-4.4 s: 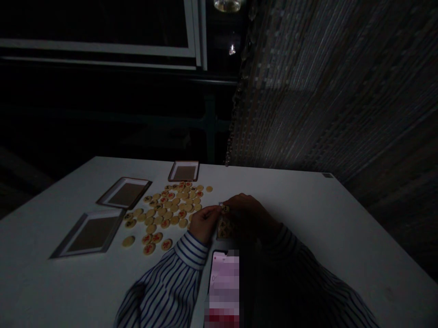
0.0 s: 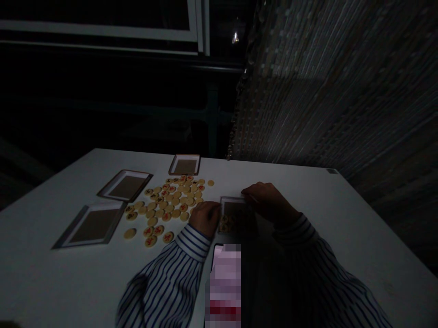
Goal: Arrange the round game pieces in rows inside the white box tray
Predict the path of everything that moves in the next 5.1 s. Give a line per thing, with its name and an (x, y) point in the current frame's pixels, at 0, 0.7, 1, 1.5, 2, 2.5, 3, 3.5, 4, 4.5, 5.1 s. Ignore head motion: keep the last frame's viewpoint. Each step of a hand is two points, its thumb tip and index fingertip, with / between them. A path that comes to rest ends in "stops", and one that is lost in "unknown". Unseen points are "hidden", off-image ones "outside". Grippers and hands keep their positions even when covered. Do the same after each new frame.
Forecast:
left hand: (218, 208)/(220, 205) (199, 202)/(199, 198) (180, 215)/(181, 210) (156, 240)/(158, 231) (150, 247)/(150, 237) (143, 247)/(145, 237) (123, 231)/(123, 222) (128, 219)/(129, 212) (130, 217)/(130, 212) (130, 216)/(129, 211) (127, 216)/(126, 204)
right hand: (248, 197)/(243, 194) (249, 193)/(244, 190) (245, 195)/(239, 193) (233, 202)/(229, 196) (221, 207)/(218, 202) (205, 208)/(203, 203) (175, 207)/(179, 208) (145, 209)/(146, 210) (140, 212)/(138, 210) (139, 213)/(137, 211) (135, 205)/(133, 203)

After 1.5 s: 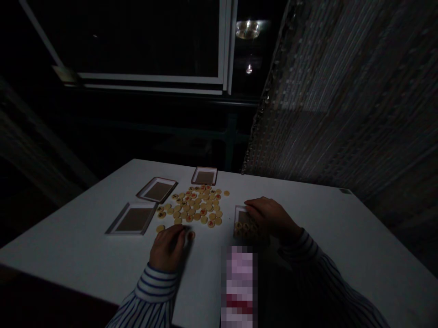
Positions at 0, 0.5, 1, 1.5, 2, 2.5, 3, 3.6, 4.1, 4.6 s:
round wooden game piece with dark character: (162, 214) (162, 214) (162, 214) (162, 214) (162, 214) (162, 214) (161, 214) (164, 209) (179, 208) (190, 207)
left hand: (184, 234)/(185, 228) (179, 240)/(179, 233) (174, 240)/(175, 232) (157, 225)/(156, 218) (160, 217)/(160, 211) (161, 216)/(160, 212) (161, 215)/(160, 211) (163, 213)/(162, 204) (178, 213)/(178, 203) (189, 213)/(190, 203)
right hand: (249, 208)/(245, 204) (238, 212)/(235, 208) (225, 211)/(222, 208) (200, 209)/(202, 211) (175, 209)/(175, 211) (171, 212)/(168, 210) (170, 213)/(167, 212) (171, 204)/(168, 203) (183, 204)/(179, 205) (194, 204)/(190, 204)

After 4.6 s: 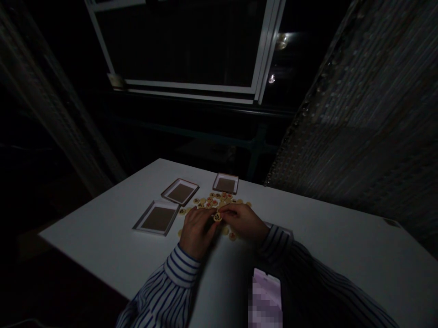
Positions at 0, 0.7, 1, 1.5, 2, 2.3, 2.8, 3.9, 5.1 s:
round wooden game piece with dark character: (217, 217) (240, 219) (246, 223) (255, 224) (262, 227) (265, 226) (274, 225) hidden hidden
left hand: (216, 223)/(217, 212) (236, 224)/(235, 216) (241, 224)/(241, 219) (250, 224)/(250, 219) (258, 226)/(258, 221) (258, 225)/(258, 221) (260, 226)/(260, 222) (257, 233)/(260, 230) (257, 233)/(259, 231)
right hand: (222, 214)/(216, 213) (242, 218)/(237, 215) (250, 222)/(244, 218) (258, 229)/(252, 220) (260, 232)/(257, 222) (266, 231)/(262, 222) (274, 231)/(271, 222) (276, 236)/(278, 236) (274, 239)/(274, 239)

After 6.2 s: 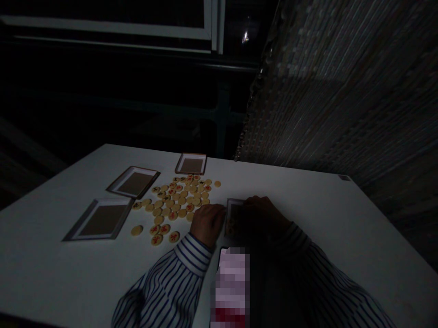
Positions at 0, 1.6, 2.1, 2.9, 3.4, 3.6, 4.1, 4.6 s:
left hand: (223, 213)/(226, 209) (222, 214)/(225, 209) (222, 215)/(225, 210) (196, 220)/(199, 212) (172, 203)/(174, 198) (180, 199)/(183, 194) (186, 204)/(189, 198) (185, 204)/(189, 197)

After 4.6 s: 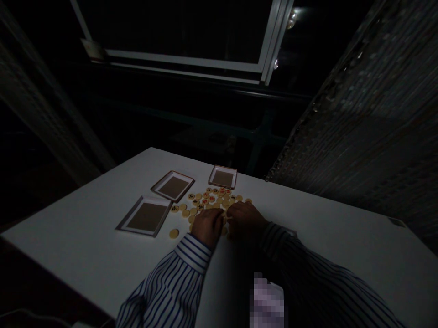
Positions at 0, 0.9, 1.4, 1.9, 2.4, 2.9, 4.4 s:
round wooden game piece with red character: hidden (229, 214) (231, 211) (243, 209) (247, 211) hidden hidden
left hand: (221, 217)/(223, 211) (229, 217)/(228, 210) (228, 219)/(227, 209) (223, 215)/(221, 208) (220, 212)/(220, 205) (229, 204)/(228, 205) (237, 198)/(239, 206)
right hand: (229, 221)/(228, 216) (230, 210)/(229, 210) (233, 211)/(230, 208) (246, 210)/(242, 209) (245, 212)/(244, 210) (246, 213)/(245, 208) (240, 207)/(238, 198)

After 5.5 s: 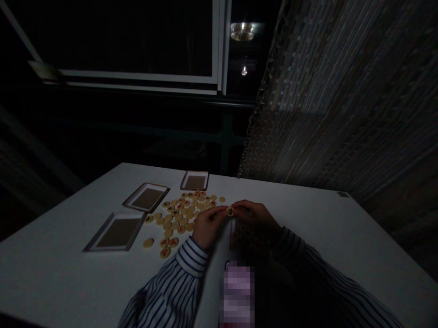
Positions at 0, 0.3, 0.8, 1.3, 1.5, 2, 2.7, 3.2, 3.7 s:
round wooden game piece with dark character: (230, 211) (237, 218) stops
left hand: (228, 212)/(230, 209) (235, 219)/(237, 216) (237, 219)/(239, 218) (237, 222)/(239, 221) (236, 221)/(237, 220) (234, 219)/(232, 219) (237, 221)/(236, 222) (238, 222)/(239, 221) (236, 220)/(235, 222)
right hand: (235, 212)/(231, 209) (240, 218)/(237, 216) (245, 222)/(239, 219) (244, 223)/(239, 220) (244, 221)/(239, 218) (243, 219)/(239, 215) (244, 219)/(240, 217) (244, 223)/(239, 218) (243, 226)/(237, 216)

